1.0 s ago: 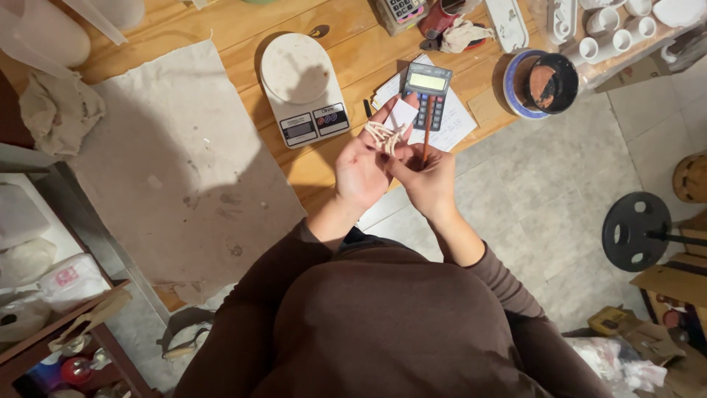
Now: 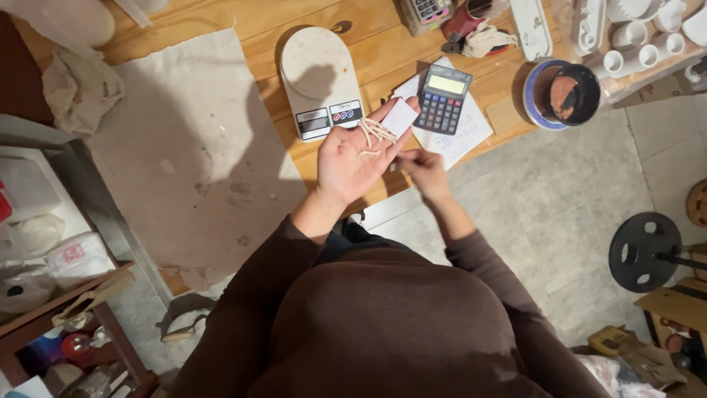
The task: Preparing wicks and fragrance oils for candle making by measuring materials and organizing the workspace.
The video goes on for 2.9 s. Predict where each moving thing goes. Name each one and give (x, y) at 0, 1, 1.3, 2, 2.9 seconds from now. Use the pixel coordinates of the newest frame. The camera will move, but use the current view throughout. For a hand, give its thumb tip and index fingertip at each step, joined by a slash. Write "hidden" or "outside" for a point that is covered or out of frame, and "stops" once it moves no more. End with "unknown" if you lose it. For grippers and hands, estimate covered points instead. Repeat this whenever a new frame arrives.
bundle of short white wicks: (374, 134) (368, 148) (363, 151) (364, 162) (364, 162)
small white card: (400, 117) (391, 134) (393, 136) (412, 155) hidden
thin orange-brown stick: hidden (434, 125) (433, 123) (451, 143) hidden
left hand: (356, 128)/(402, 99) (337, 121)/(392, 118) (349, 130)/(385, 131) (347, 160)/(351, 155) (317, 171)/(324, 172)
right hand: (400, 161)/(397, 157) (397, 139)/(406, 126) (400, 140)/(406, 138) (423, 161)/(422, 161) (384, 167)/(372, 160)

